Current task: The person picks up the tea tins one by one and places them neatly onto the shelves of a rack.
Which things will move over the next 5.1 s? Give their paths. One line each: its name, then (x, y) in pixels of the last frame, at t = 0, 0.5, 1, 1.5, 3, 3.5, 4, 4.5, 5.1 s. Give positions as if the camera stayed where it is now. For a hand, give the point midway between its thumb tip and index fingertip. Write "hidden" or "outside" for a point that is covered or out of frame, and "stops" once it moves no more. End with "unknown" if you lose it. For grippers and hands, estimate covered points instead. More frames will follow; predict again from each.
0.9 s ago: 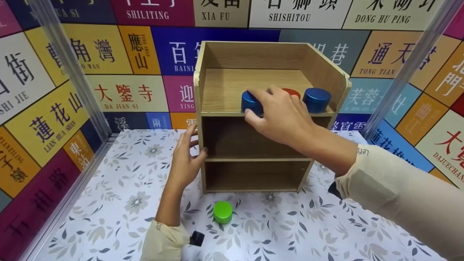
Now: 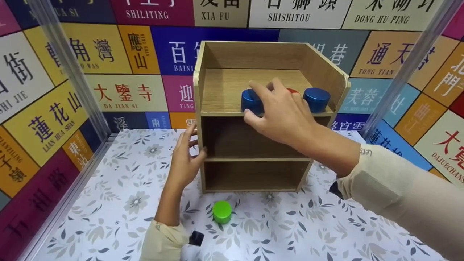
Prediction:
green round tea tin: (222, 212) (222, 212) (222, 212) (222, 212) (222, 212) (222, 212) (222, 212) (221, 211) (227, 200)
right hand: (251, 94) (260, 90) (265, 125) (244, 152) (223, 208) (223, 210) (223, 210) (223, 209) (227, 197)

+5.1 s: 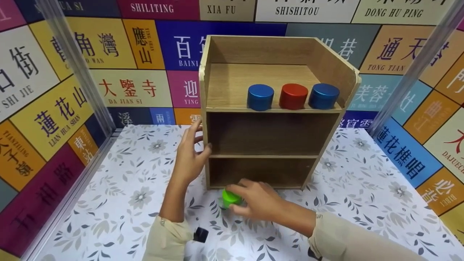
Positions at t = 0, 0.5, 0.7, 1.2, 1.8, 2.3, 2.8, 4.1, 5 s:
green round tea tin: (232, 197) (234, 181) (233, 179) (230, 166) (227, 148) (225, 128) (224, 110) (224, 96) (225, 96)
right hand: (232, 194) (235, 178) (234, 176) (230, 164) (227, 145) (225, 125) (225, 106) (223, 92) (225, 87)

